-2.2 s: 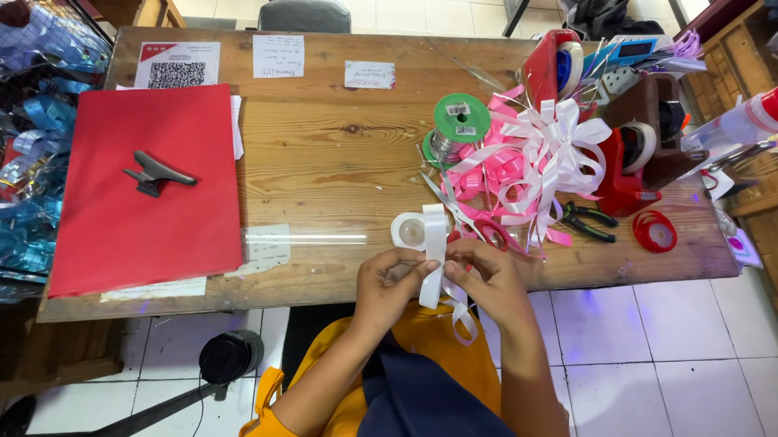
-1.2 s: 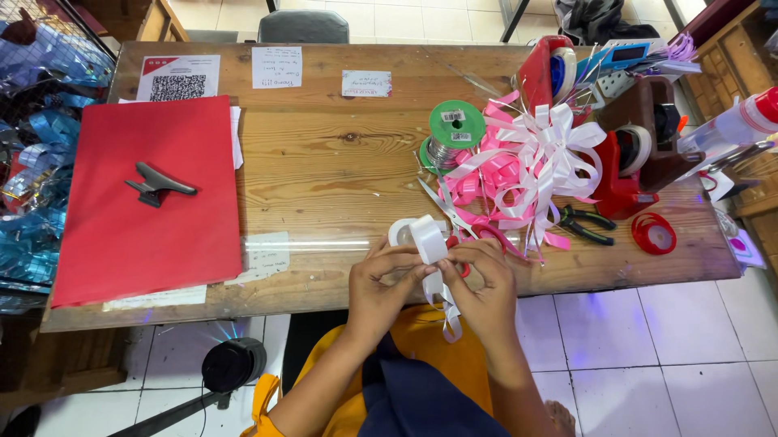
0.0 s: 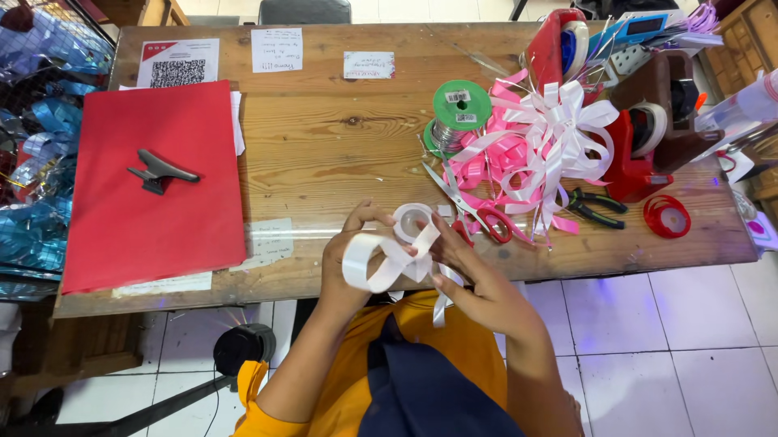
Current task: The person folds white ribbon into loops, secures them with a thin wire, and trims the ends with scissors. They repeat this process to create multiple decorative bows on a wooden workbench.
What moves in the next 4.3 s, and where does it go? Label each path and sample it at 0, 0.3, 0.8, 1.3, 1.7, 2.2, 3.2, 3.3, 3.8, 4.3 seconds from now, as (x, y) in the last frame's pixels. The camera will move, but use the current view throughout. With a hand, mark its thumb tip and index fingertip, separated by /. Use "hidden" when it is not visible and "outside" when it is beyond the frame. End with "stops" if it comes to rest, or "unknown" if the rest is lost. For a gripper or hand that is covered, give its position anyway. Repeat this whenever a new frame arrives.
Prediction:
white ribbon bow: (391, 257) (380, 302) (439, 264) (442, 275) (430, 268) (421, 248) (366, 204) (381, 210) (399, 220) (421, 243)
left hand: (408, 251)/(403, 246) (387, 299)/(388, 298) (439, 266)/(434, 262) (439, 280)/(438, 276) (430, 276)/(428, 267) (425, 252)/(423, 256) (366, 201)/(364, 204) (387, 207)/(381, 207) (404, 221)/(397, 220) (425, 246)/(421, 245)
right hand: (437, 279)/(434, 216) (521, 230)/(527, 179) (471, 256)/(453, 208) (488, 241)/(492, 187) (489, 208)/(525, 171) (463, 228)/(460, 241) (493, 260)/(487, 235) (485, 276)/(475, 268) (446, 268)/(445, 265) (442, 240)/(433, 234)

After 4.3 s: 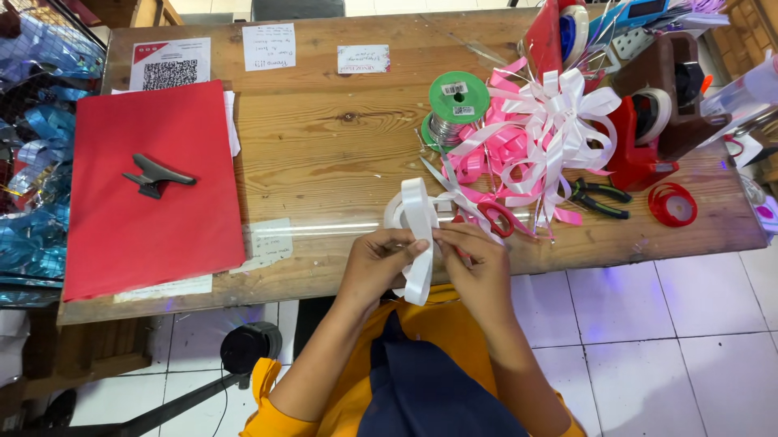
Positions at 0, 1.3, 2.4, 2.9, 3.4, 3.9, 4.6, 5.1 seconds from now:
white ribbon bow: (419, 243) (433, 250) (427, 244) (430, 247) (400, 244) (385, 238) (413, 258) (443, 223)
left hand: (424, 245)/(419, 245) (432, 254)/(429, 238) (430, 250)/(423, 243) (432, 252)/(428, 240) (404, 244)/(401, 245) (381, 233)/(384, 235) (420, 257)/(412, 251) (442, 226)/(436, 215)
right hand: (440, 240)/(431, 235) (444, 249)/(468, 238) (439, 248)/(459, 229) (438, 248)/(458, 228) (430, 268)/(421, 258) (410, 314)/(409, 297) (462, 249)/(478, 251) (459, 210)/(454, 180)

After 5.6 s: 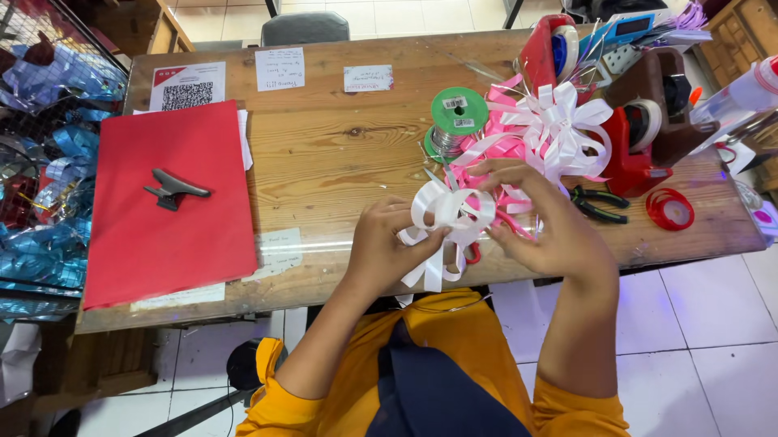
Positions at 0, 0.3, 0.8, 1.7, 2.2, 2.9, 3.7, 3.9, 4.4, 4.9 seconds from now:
white ribbon bow: (445, 227) (451, 234) (415, 218) (390, 228) (396, 231) (414, 246) (424, 253) stops
thin silver wire: (452, 306) (452, 306) (452, 306) (473, 335) (448, 339) (439, 226) (447, 229) (452, 227) (465, 204) (456, 225)
left hand: (443, 233)/(435, 230) (454, 239)/(444, 236) (421, 225)/(410, 214) (397, 230)/(388, 225) (401, 230)/(390, 226) (425, 247)/(415, 242) (427, 256)/(418, 248) stops
right hand: (489, 224)/(483, 190) (453, 207)/(454, 201) (489, 240)/(486, 225) (492, 315)/(484, 318) (471, 352)/(464, 339) (437, 269)/(441, 246) (437, 262)/(439, 252) (432, 259)/(437, 250) (438, 229)/(442, 218) (437, 251)/(439, 242)

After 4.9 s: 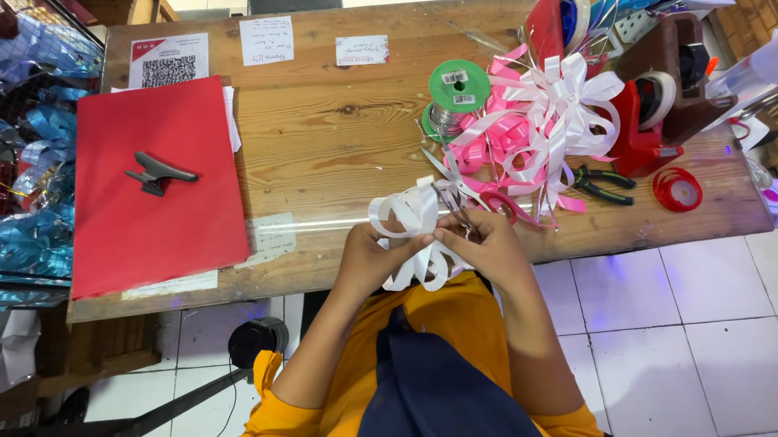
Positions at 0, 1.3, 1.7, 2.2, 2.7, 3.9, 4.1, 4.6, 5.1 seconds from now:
white ribbon bow: (424, 234) (415, 231) (415, 236) (424, 243) (411, 230) (419, 203) (422, 208) (418, 203) (429, 204)
thin silver wire: (456, 209) (444, 210) (421, 234) (444, 235) (397, 256) (437, 230) (451, 235) (445, 225) (457, 213)
left hand: (428, 242)/(420, 235) (423, 235)/(413, 241) (429, 249)/(417, 246) (432, 253)/(412, 251) (405, 228)/(404, 229) (444, 235)/(420, 202) (461, 239)/(456, 192) (446, 214)/(437, 202) (455, 204)/(455, 193)
right hand: (435, 236)/(438, 225) (431, 231)/(432, 230) (432, 244)/(432, 242) (437, 247)/(449, 250) (417, 237)/(418, 228) (454, 213)/(435, 202) (449, 214)/(439, 211) (450, 201)/(443, 201) (466, 200)/(462, 198)

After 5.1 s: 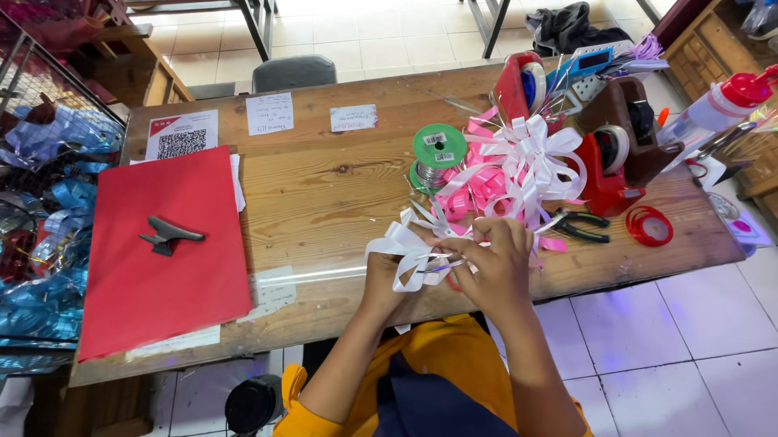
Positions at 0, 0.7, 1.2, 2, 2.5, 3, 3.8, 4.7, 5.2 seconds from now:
white ribbon bow: (417, 255) (444, 261) (426, 252) (418, 264) (432, 293) (444, 299) (492, 275) (492, 243) (466, 234)
thin silver wire: (442, 262) (542, 216) (528, 234) (414, 234) (443, 276) (517, 263) (551, 243) (513, 236) (459, 278)
left hand: (441, 254)/(440, 243) (462, 266)/(466, 233) (431, 242)/(431, 238) (414, 270)/(412, 262) (438, 299)/(432, 292) (458, 310)/(453, 263) (501, 281)/(493, 253) (508, 238)/(503, 230) (469, 227)/(455, 222)
right hand: (451, 250)/(446, 248) (522, 216)/(511, 175) (514, 216)/(496, 209) (702, 294)/(777, 318) (467, 282)/(459, 278) (538, 255)/(527, 252) (593, 244)/(583, 254) (529, 242)/(528, 241) (465, 244)/(473, 242)

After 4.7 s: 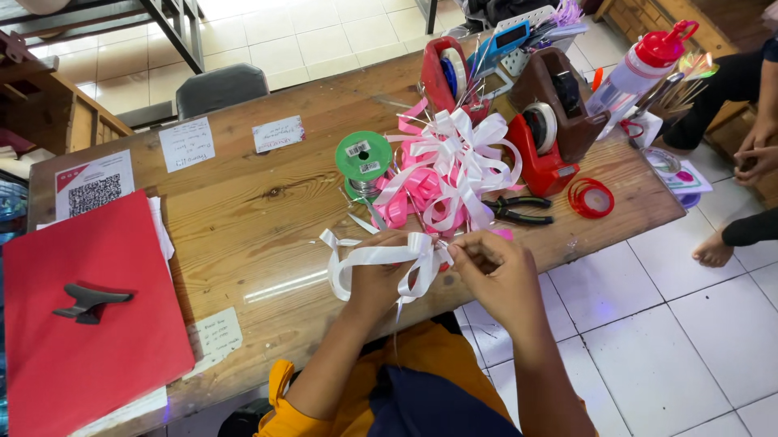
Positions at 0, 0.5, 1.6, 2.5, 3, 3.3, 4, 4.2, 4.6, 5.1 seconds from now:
white ribbon bow: (416, 257) (385, 255) (385, 287) (410, 310) (397, 312) (375, 296) (397, 276) (393, 275) (365, 281) (347, 334)
thin silver wire: (435, 246) (384, 302) (392, 293) (372, 361) (369, 374) (401, 351) (390, 324) (388, 316) (383, 302) (420, 281)
left hand: (430, 250)/(425, 241) (388, 245)/(375, 241) (389, 304)/(381, 265) (366, 311)/(368, 302) (386, 328)/(382, 243) (372, 309)/(372, 252) (384, 317)/(373, 295) (380, 314)/(368, 286) (359, 279)/(369, 307) (368, 279)/(355, 301)
right hand: (452, 250)/(451, 249) (384, 266)/(392, 263) (397, 284)/(400, 280) (413, 290)/(410, 288) (377, 302)/(390, 304) (374, 308)/(384, 309) (383, 300)/(387, 296) (383, 306)/(386, 296) (368, 309)/(362, 298) (352, 309)/(363, 311)

